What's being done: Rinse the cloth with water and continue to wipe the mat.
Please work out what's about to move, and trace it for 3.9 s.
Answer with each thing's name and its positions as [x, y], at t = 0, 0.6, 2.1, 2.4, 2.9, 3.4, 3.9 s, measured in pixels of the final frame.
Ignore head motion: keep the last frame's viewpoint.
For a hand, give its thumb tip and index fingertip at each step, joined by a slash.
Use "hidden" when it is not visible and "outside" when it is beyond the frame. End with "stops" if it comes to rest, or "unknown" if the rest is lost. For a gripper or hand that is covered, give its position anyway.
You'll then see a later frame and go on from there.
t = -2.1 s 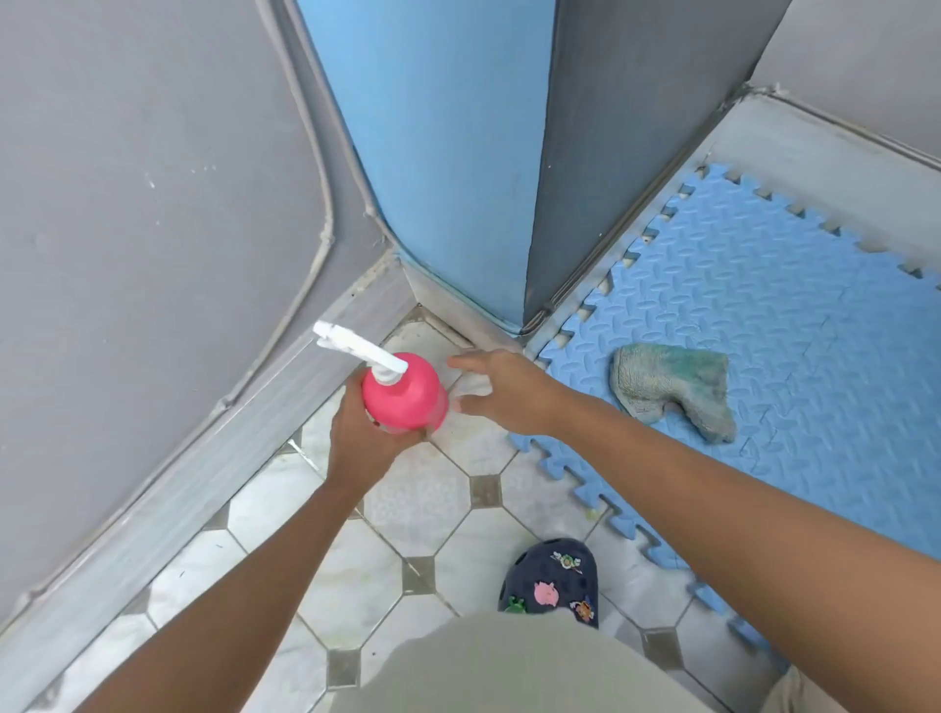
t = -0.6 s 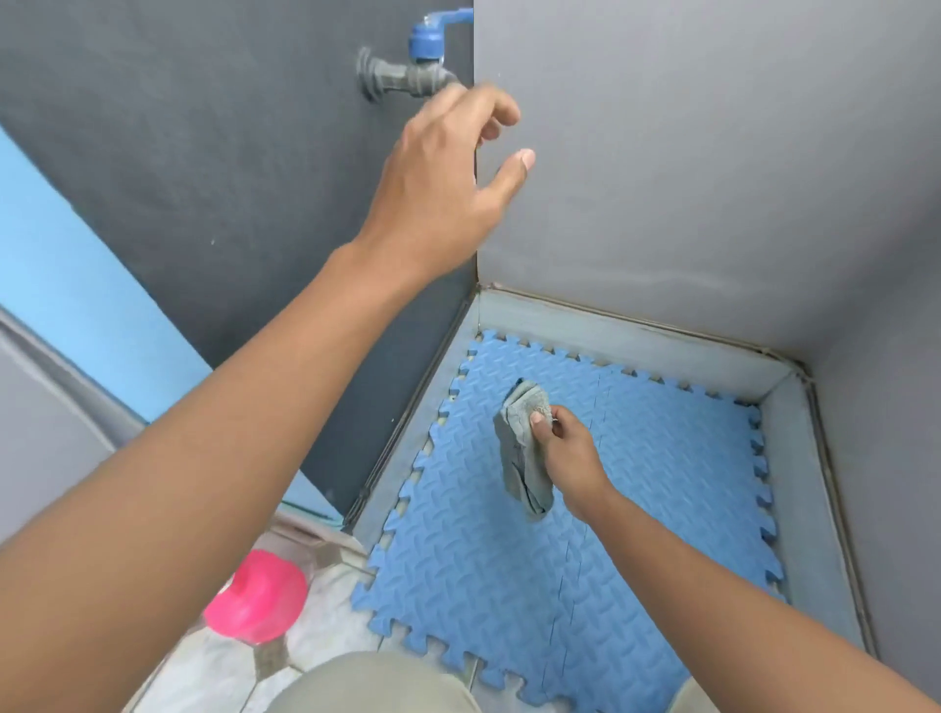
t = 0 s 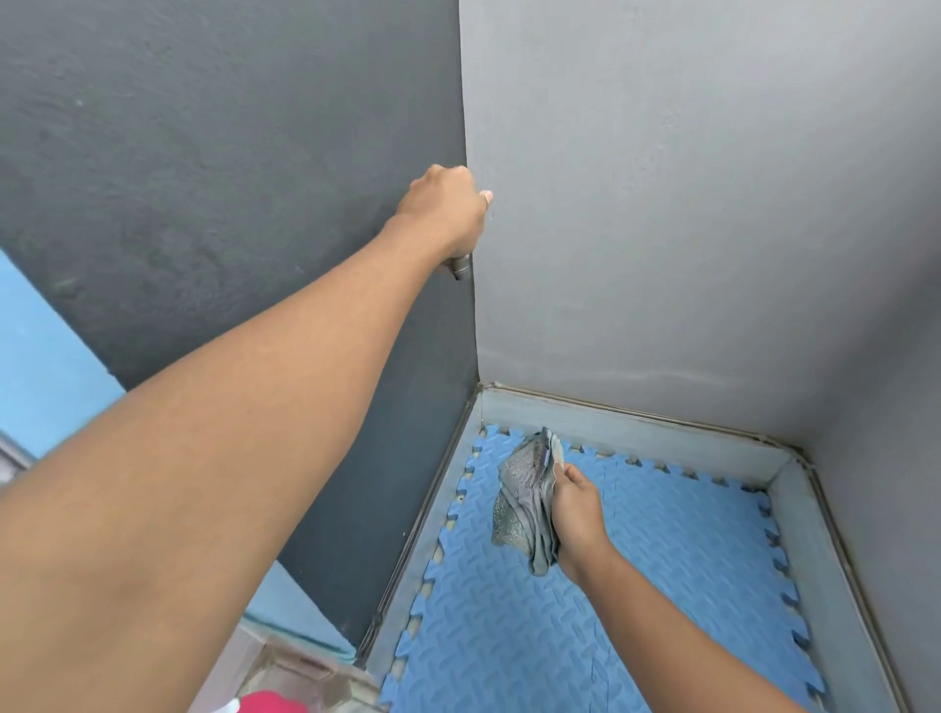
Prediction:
grey-green cloth: [526, 500] [544, 507] [577, 547] [578, 566] [501, 581] [594, 550] outside
left hand: [480, 193]/[457, 221] [494, 195]/[468, 226] [526, 287]/[524, 275] [449, 600]/[435, 597] [425, 653]/[415, 641] stops
right hand: [553, 468]/[531, 478] [571, 464]/[539, 480] [574, 508]/[573, 517] [572, 549]/[579, 543] [501, 603]/[496, 576] [595, 568]/[597, 540] outside

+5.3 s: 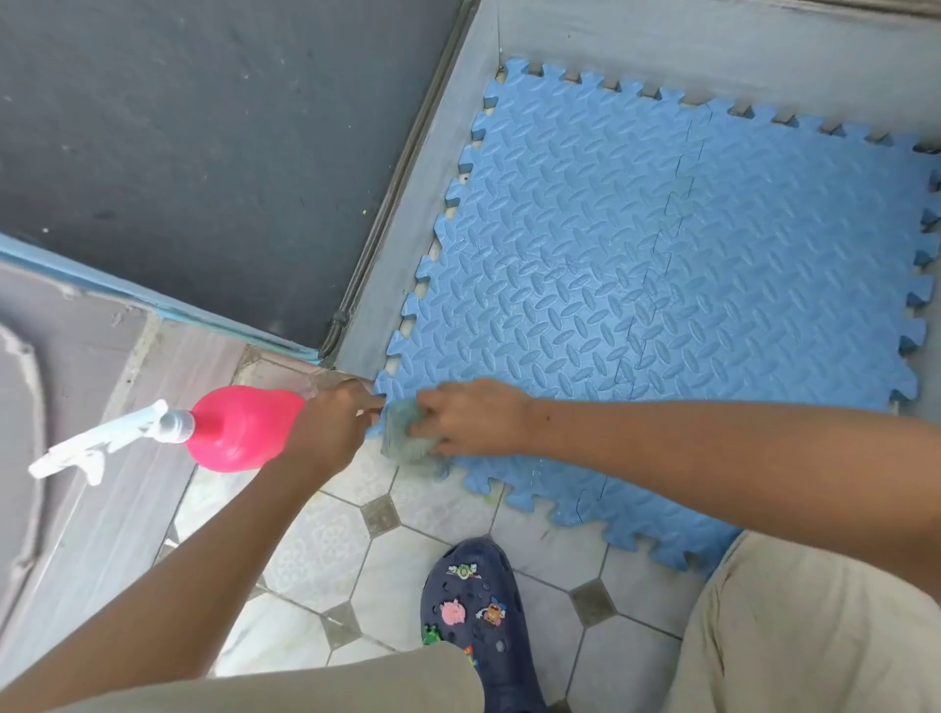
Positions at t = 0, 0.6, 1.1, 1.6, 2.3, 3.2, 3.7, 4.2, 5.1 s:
grey-green cloth: [410, 435] [491, 448] [582, 239] [552, 82] [812, 146] [693, 145] [521, 296] [556, 227] [493, 196]
left hand: [368, 421]/[384, 417] [412, 373]/[422, 366] [478, 323]/[456, 281] stops
right hand: [429, 443]/[405, 427] [513, 469]/[489, 455] [583, 263]/[581, 243] [551, 93]/[565, 90] [812, 141]/[836, 123] [698, 154]/[709, 132] [528, 290]/[519, 276] [550, 264]/[562, 219] [497, 229]/[499, 197]

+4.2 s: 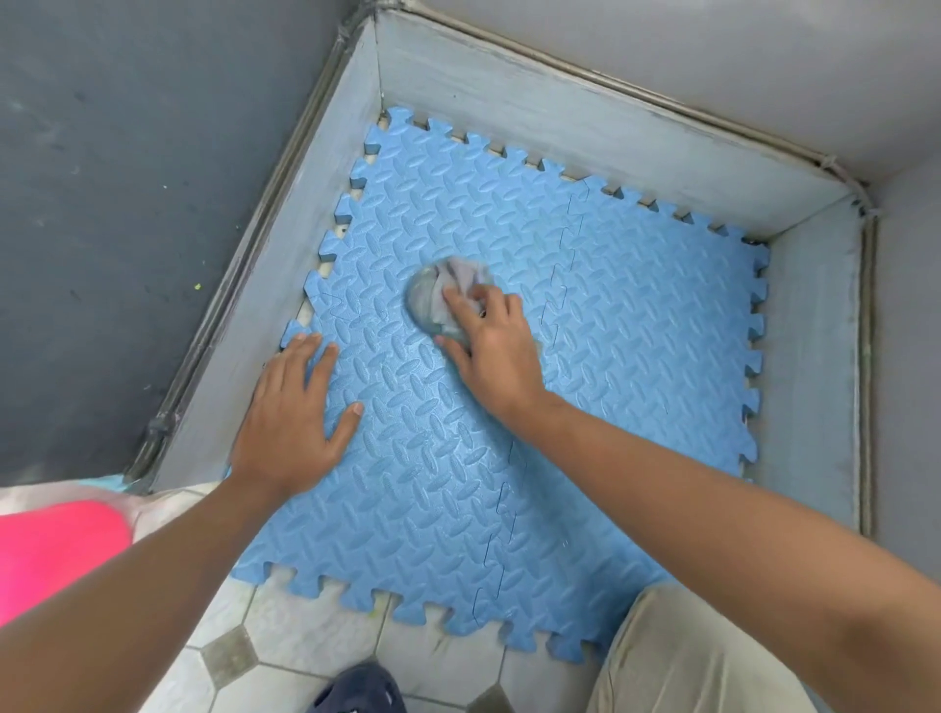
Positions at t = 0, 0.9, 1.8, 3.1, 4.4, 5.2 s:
grey-green cloth: [445, 295] [375, 257] [744, 254] [384, 219] [477, 201] [582, 406]
right hand: [439, 335]/[451, 287] [380, 294]/[383, 257] [741, 280]/[766, 260] [403, 249]/[390, 217] [474, 224]/[487, 208] [616, 443]/[592, 427]

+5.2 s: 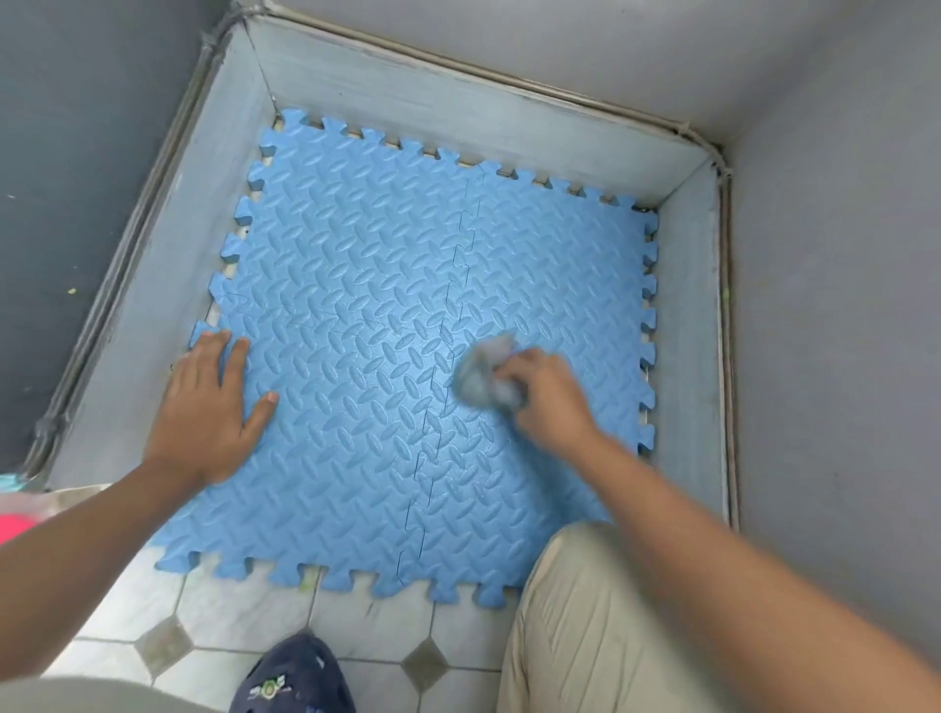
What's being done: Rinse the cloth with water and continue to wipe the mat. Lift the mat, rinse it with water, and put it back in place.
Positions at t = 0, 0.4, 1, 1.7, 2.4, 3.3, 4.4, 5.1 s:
grey-green cloth: [487, 373] [447, 446] [316, 428] [447, 250] [370, 241] outside outside outside
blue foam puzzle mat: [434, 353] [434, 353] [434, 353] [434, 353] [434, 353] [434, 353] [455, 362] [431, 365]
left hand: [269, 392]/[237, 347] [270, 390]/[238, 342] [272, 391]/[238, 344] [269, 390]/[235, 348] [252, 421]/[231, 374] [44, 701]/[39, 650] [204, 509]/[141, 492] outside
right hand: [519, 404]/[499, 392] [474, 448]/[456, 448] [342, 454]/[315, 431] [461, 289]/[462, 251] [414, 257]/[412, 223] [76, 689]/[69, 673] [376, 511]/[404, 458] [327, 474]/[383, 425]

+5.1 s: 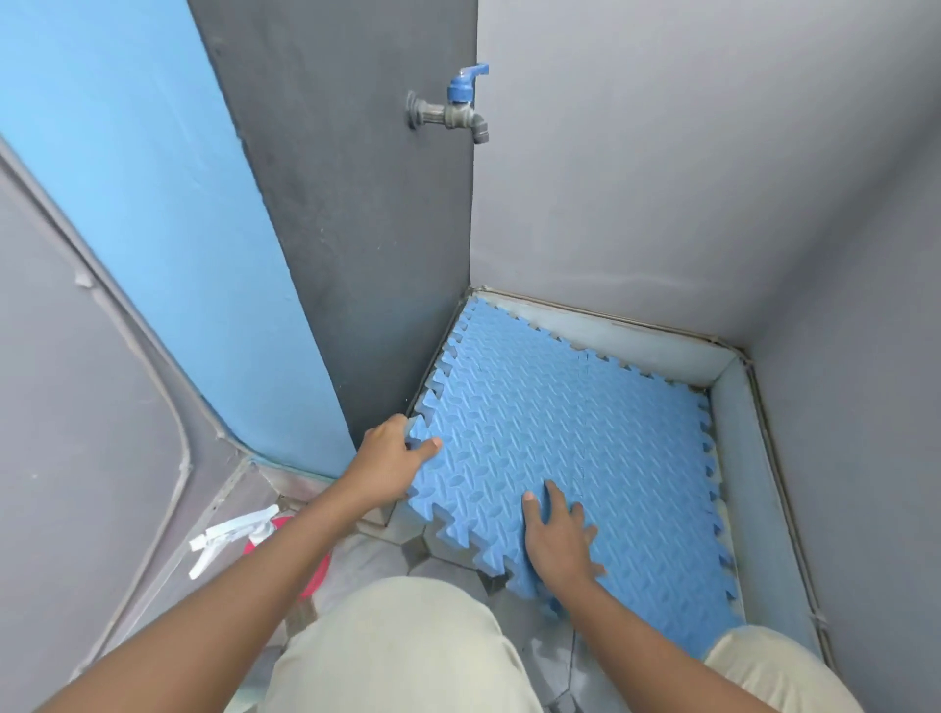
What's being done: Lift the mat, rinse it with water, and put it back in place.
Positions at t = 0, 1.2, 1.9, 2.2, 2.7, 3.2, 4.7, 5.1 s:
blue foam puzzle mat: [573, 456] [498, 405] [492, 397] [491, 400] [492, 400] [486, 394] [481, 384] [482, 382]
left hand: [439, 436]/[406, 449] [368, 353]/[331, 368] [370, 353]/[324, 372] [371, 353]/[327, 374] [373, 353]/[328, 373] [367, 355]/[326, 375] [364, 350]/[330, 379] [364, 342]/[333, 376]
right hand: [530, 492]/[550, 481] [463, 67]/[475, 50] [449, 59]/[470, 97] [449, 62]/[475, 98] [450, 56]/[478, 96] [396, 323]/[418, 286] [515, 451]/[531, 429] [421, 390]/[435, 348]

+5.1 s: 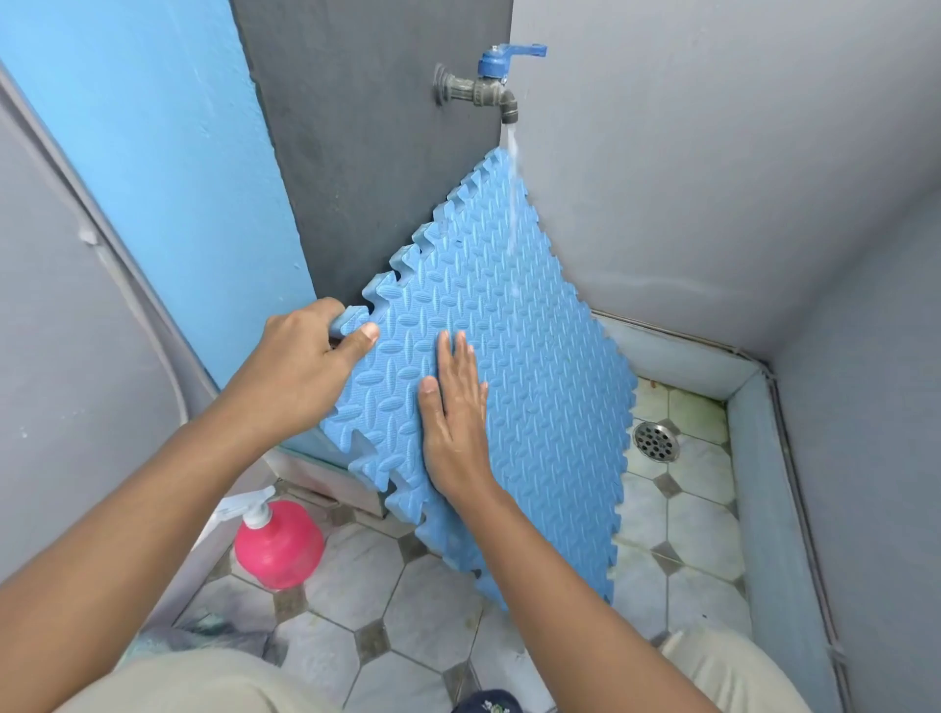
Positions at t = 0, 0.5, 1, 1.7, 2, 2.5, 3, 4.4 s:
blue foam puzzle mat: [493, 375] [483, 389] [475, 390] [489, 377] [495, 404] [507, 419] [514, 405] [646, 311]
blue tap handle: [506, 57] [506, 57] [506, 57] [506, 57] [506, 57] [506, 57] [501, 54] [519, 12]
left hand: [374, 319]/[338, 353] [377, 321]/[338, 353] [374, 324]/[335, 356] [374, 323]/[341, 351] [375, 328]/[345, 355] [377, 329]/[348, 356] [378, 331]/[354, 357] [598, 305]/[567, 294]
right hand: [429, 377]/[446, 335] [511, 313]/[521, 308] [471, 220]/[483, 205] [402, 394]/[425, 338] [520, 420]/[537, 406] [471, 261]/[479, 239] [466, 51]/[511, 74] [753, 541]/[739, 565]

